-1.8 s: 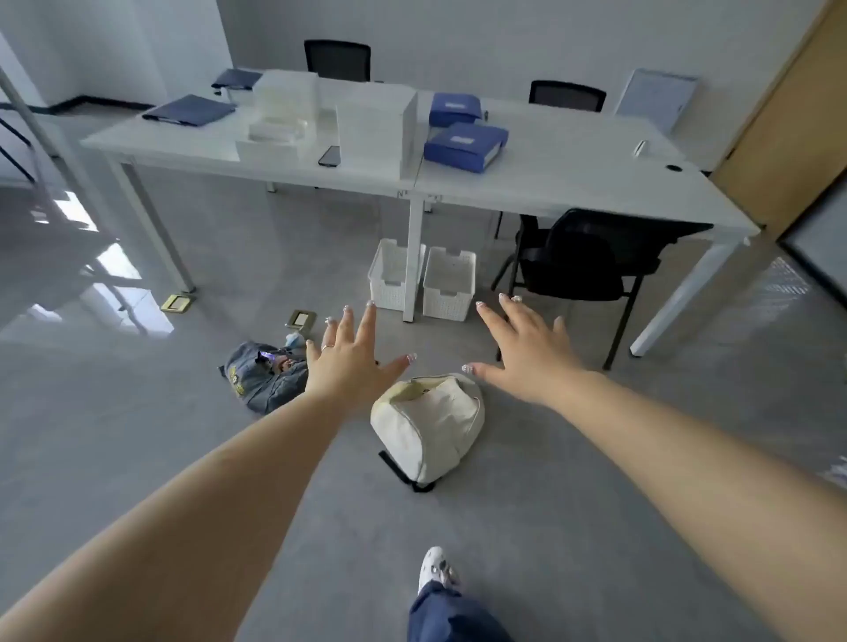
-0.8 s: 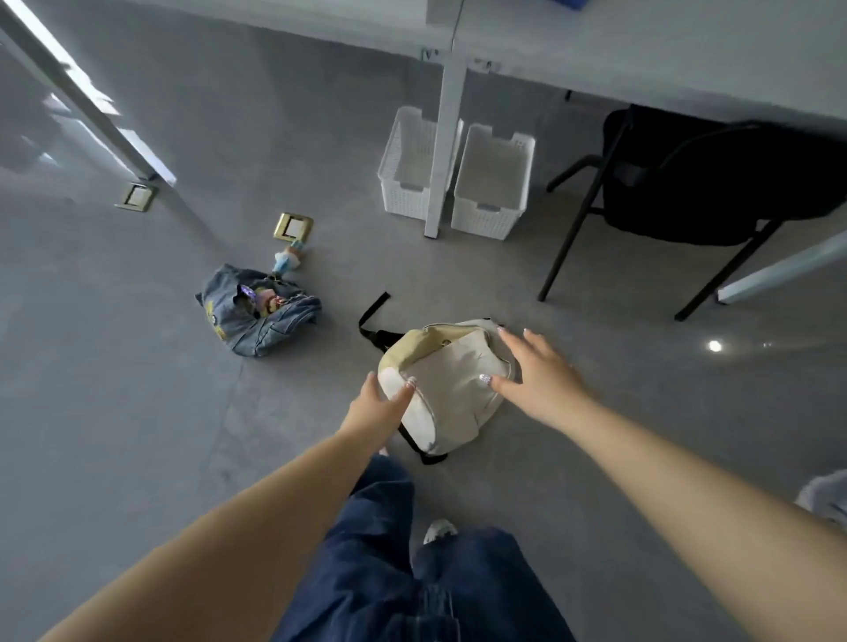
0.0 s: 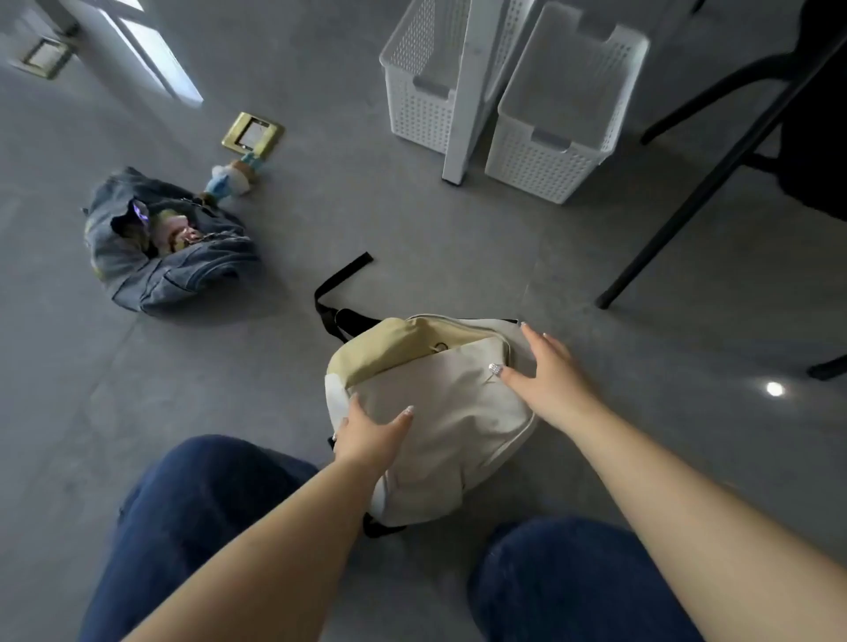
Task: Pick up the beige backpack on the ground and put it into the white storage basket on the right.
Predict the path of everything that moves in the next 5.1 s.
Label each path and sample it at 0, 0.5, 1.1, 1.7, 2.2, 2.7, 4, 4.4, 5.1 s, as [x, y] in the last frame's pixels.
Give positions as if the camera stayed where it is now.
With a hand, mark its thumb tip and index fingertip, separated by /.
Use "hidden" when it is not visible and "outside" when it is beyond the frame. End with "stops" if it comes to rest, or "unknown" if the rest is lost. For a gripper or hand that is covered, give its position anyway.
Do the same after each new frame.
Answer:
beige backpack: [430, 410] [432, 420] [412, 357] [396, 353] [395, 368] [407, 353] [606, 189] [615, 44] [626, 24]
left hand: [414, 400]/[359, 389] [388, 405]/[338, 395] [336, 316]/[341, 320] [317, 304]/[322, 305] [321, 349]/[317, 346] [368, 327]/[363, 305] [620, 94]/[627, 88] outside outside
right hand: [493, 362]/[525, 319] [480, 344]/[507, 321] [463, 354]/[482, 342] [447, 333]/[474, 323] [461, 364]/[475, 362] [462, 326]/[460, 330] [632, 177]/[718, 91] outside outside

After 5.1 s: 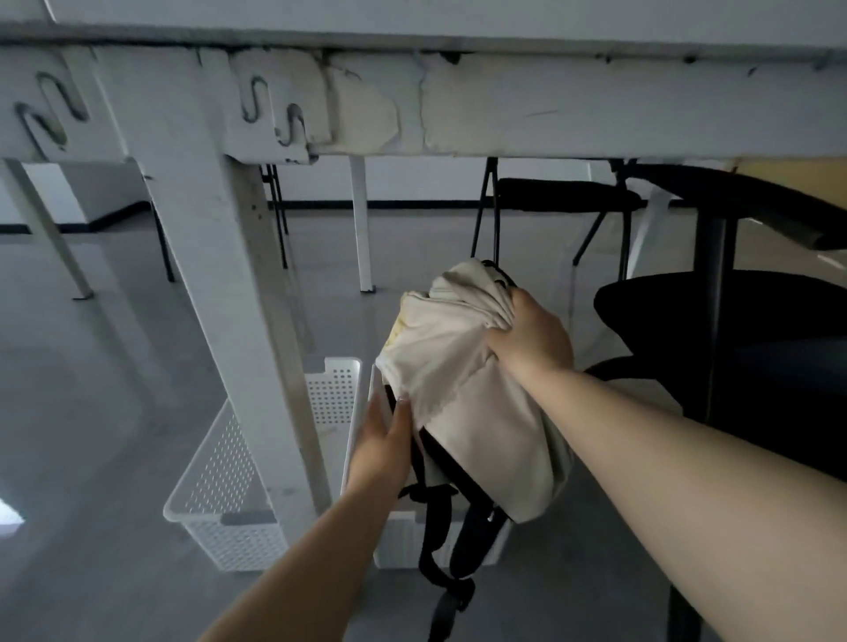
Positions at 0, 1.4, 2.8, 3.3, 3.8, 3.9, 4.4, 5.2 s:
beige backpack: [466, 390] [431, 423] [499, 429] [483, 444] [475, 437] [467, 431] [450, 432] [451, 424]
left hand: [405, 392]/[386, 372] [431, 480]/[389, 446] [410, 456]/[403, 451] [429, 526]/[414, 535] [458, 544]/[450, 517] [501, 535]/[472, 472] [461, 500]/[462, 435] [448, 499]/[457, 434]
right hand: [487, 323]/[497, 301] [445, 407]/[456, 399] [545, 383]/[544, 382] [528, 414]/[521, 423] [491, 456]/[498, 454] [483, 505]/[481, 499] [502, 546]/[485, 538] [480, 562]/[479, 560]

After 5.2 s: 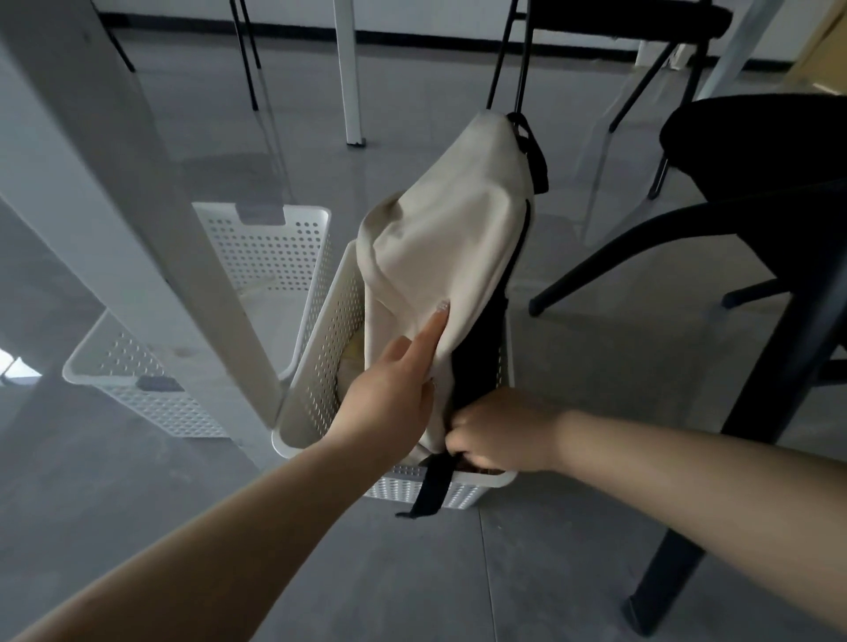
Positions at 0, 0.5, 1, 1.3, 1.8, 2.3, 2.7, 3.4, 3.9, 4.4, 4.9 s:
beige backpack: [437, 285] [436, 278] [441, 279] [437, 277] [427, 289] [424, 289] [420, 295] [475, 302] [482, 290] [492, 278] [481, 268]
left hand: [424, 377]/[443, 295] [408, 376]/[431, 294] [421, 374]/[440, 292] [427, 369]/[448, 287] [411, 375]/[425, 295] [401, 371]/[404, 290] [408, 367]/[399, 294] [477, 454]/[476, 382] [472, 476]/[485, 427] [488, 407]/[472, 395] [460, 396]/[454, 389]
right hand: [459, 448]/[458, 445] [475, 433]/[471, 407] [471, 441]/[460, 454] [480, 430]/[475, 417] [505, 326]/[538, 315] [439, 415]/[452, 423] [493, 336]/[526, 332] [466, 441]/[474, 393] [514, 354]/[518, 379] [521, 346]/[523, 360] [500, 337]/[504, 350]

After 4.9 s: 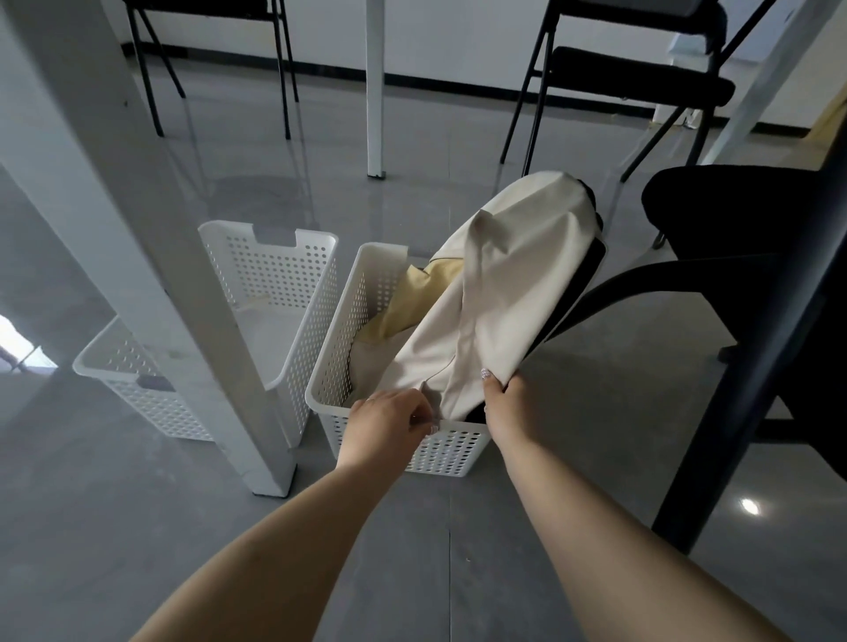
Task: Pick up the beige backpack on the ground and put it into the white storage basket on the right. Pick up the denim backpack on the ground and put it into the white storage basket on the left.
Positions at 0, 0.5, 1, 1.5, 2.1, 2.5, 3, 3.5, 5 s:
beige backpack: [476, 302] [464, 294] [466, 320] stops
left hand: [433, 422]/[428, 414] [415, 420]/[414, 411] [293, 471]/[290, 437] unknown
right hand: [479, 369]/[482, 382] [451, 367]/[468, 376] [364, 434]/[421, 390] unknown

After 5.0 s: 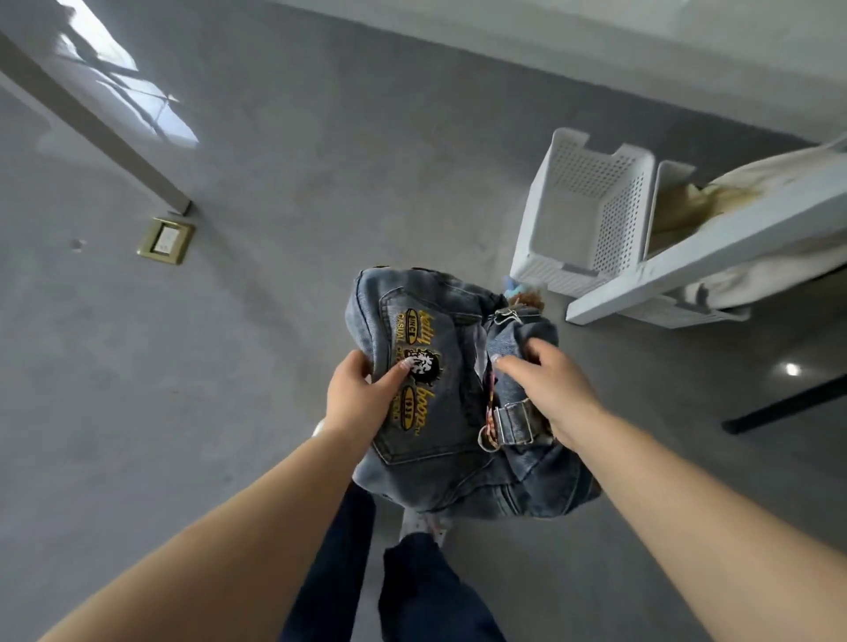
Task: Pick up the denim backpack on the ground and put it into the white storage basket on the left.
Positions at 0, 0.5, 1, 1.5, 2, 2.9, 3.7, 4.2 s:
denim backpack: [466, 394] [460, 296] [443, 287] [424, 239] [456, 185] [607, 145] [610, 208] [594, 226]
left hand: [411, 355]/[391, 363] [411, 265]/[399, 275] [403, 257]/[392, 275] [392, 201]/[387, 219] [436, 142]/[429, 157] [612, 98]/[589, 109] [566, 194]/[567, 180] [569, 250]/[564, 216]
right hand: [496, 356]/[495, 360] [501, 252]/[510, 265] [455, 247]/[472, 256] [439, 198]/[451, 207] [474, 139]/[484, 153] [661, 59]/[669, 38] [667, 131]/[667, 138] [637, 163]/[644, 159]

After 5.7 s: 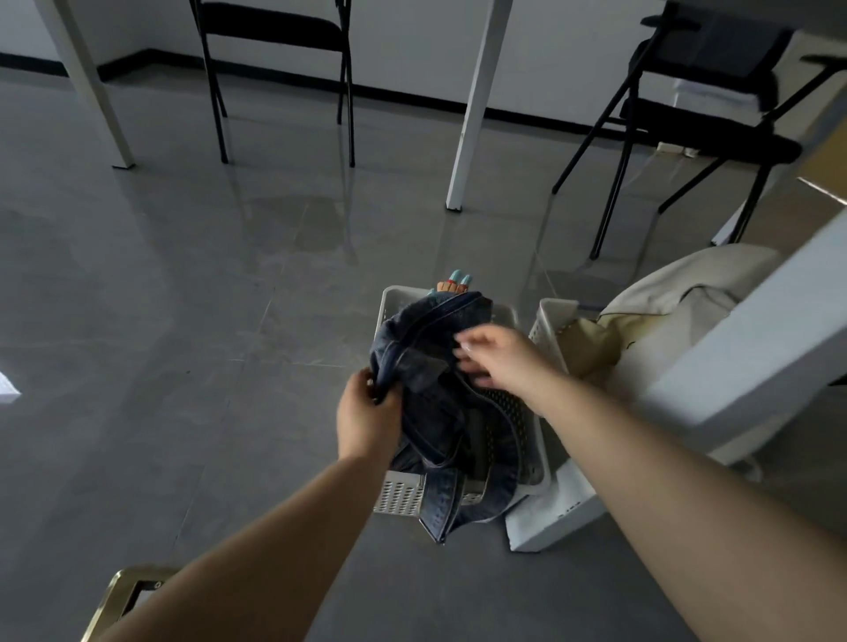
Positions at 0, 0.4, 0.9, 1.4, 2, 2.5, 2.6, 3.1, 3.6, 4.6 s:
denim backpack: [437, 397] [393, 388] [392, 390] [392, 391] [391, 389] [433, 377] [443, 380] [468, 349] [473, 386] [486, 352]
left hand: [395, 388]/[391, 377] [313, 397]/[322, 401] [315, 407]/[328, 408] [314, 408]/[328, 411] [325, 408]/[339, 401] [413, 421]/[422, 407] [427, 430]/[431, 412] [452, 460]/[426, 390] [440, 482]/[421, 474] [444, 463]/[429, 461]
right hand: [462, 344]/[452, 339] [454, 475]/[466, 481] [445, 405]/[442, 393] [472, 430]/[475, 404] [419, 355]/[420, 369] [508, 291]/[504, 318] [510, 331]/[508, 348] [526, 269]/[526, 267] [510, 347]/[507, 338] [560, 274]/[565, 271]

